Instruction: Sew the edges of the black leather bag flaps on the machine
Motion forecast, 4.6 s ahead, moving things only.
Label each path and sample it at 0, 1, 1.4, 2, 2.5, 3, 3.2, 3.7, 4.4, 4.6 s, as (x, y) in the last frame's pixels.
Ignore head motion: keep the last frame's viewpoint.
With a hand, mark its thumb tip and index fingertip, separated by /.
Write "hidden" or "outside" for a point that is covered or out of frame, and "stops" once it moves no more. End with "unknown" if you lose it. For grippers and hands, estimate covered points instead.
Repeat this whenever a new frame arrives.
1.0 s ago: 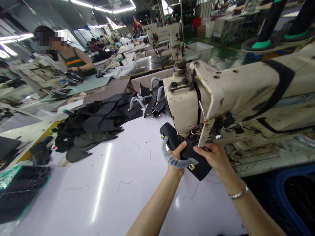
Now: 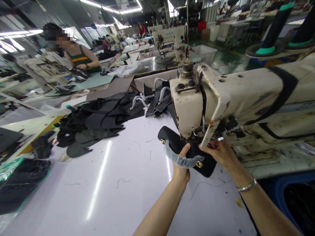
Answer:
black leather bag flap with wrapped handle: (187, 151) (182, 148) (181, 146) (179, 139) (177, 134) (175, 134) (175, 133) (169, 143) (173, 159) (168, 161)
pink-handled thread snips: hidden (208, 155) (208, 157) (206, 156) (201, 151) (197, 150) (196, 150) (197, 151) (202, 156) (204, 156)
left hand: (191, 143)/(187, 141) (190, 138)/(187, 134) (187, 137)/(185, 132) (182, 131)/(180, 127) (181, 130)/(182, 128) (180, 129)/(181, 128) (179, 129)/(180, 127) (172, 136)/(171, 137) (176, 170)/(175, 169) (183, 161)/(178, 145)
right hand: (199, 146)/(204, 151) (195, 154)/(205, 165) (195, 157)/(209, 167) (192, 152)/(192, 161) (190, 145)/(190, 156) (186, 144)/(195, 159) (186, 142)/(193, 158) (186, 143)/(192, 157) (193, 153)/(198, 166) (193, 152)/(197, 164)

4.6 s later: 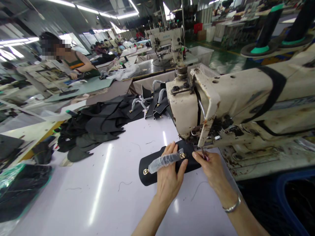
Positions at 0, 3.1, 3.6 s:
black leather bag flap with wrapped handle: (168, 162) (167, 150) (162, 156)
pink-handled thread snips: (204, 155) (202, 153) (196, 151)
left hand: (183, 162)/(178, 146) (186, 144)/(182, 141) (186, 142)/(183, 145)
right hand: (193, 153)/(197, 164) (189, 144)/(188, 156) (185, 142)/(183, 150)

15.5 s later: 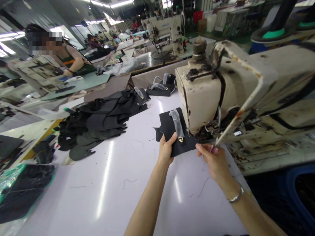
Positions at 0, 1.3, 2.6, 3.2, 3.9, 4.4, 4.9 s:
black leather bag flap with wrapped handle: (158, 134) (158, 134) (158, 134) (158, 134) (158, 134) (179, 134) (169, 134)
black leather bag flap with wrapped handle: (176, 132) (176, 130) (167, 149) (175, 161) (181, 154) (172, 168) (172, 168)
pink-handled thread snips: (214, 149) (204, 148) (206, 150) (211, 151) (213, 148) (191, 156) (184, 141)
left hand: (178, 132)/(174, 128) (179, 128)/(175, 126) (177, 147)/(173, 145) (186, 158)/(187, 165) (202, 167)/(203, 175) (175, 130)/(176, 132) (167, 133)/(169, 136)
right hand: (196, 145)/(197, 152) (190, 139)/(191, 153) (192, 141)/(198, 152) (197, 147)/(204, 159) (199, 144)/(203, 155) (190, 145)/(179, 148) (183, 135)/(179, 136)

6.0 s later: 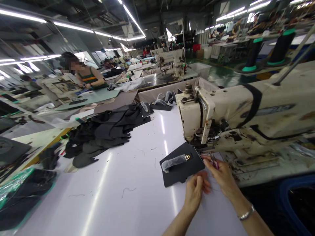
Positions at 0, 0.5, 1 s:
left hand: (201, 175)/(210, 178) (195, 168)/(200, 178) (195, 167)/(199, 178)
right hand: (204, 160)/(200, 158) (199, 163)/(196, 166) (201, 170)/(200, 167)

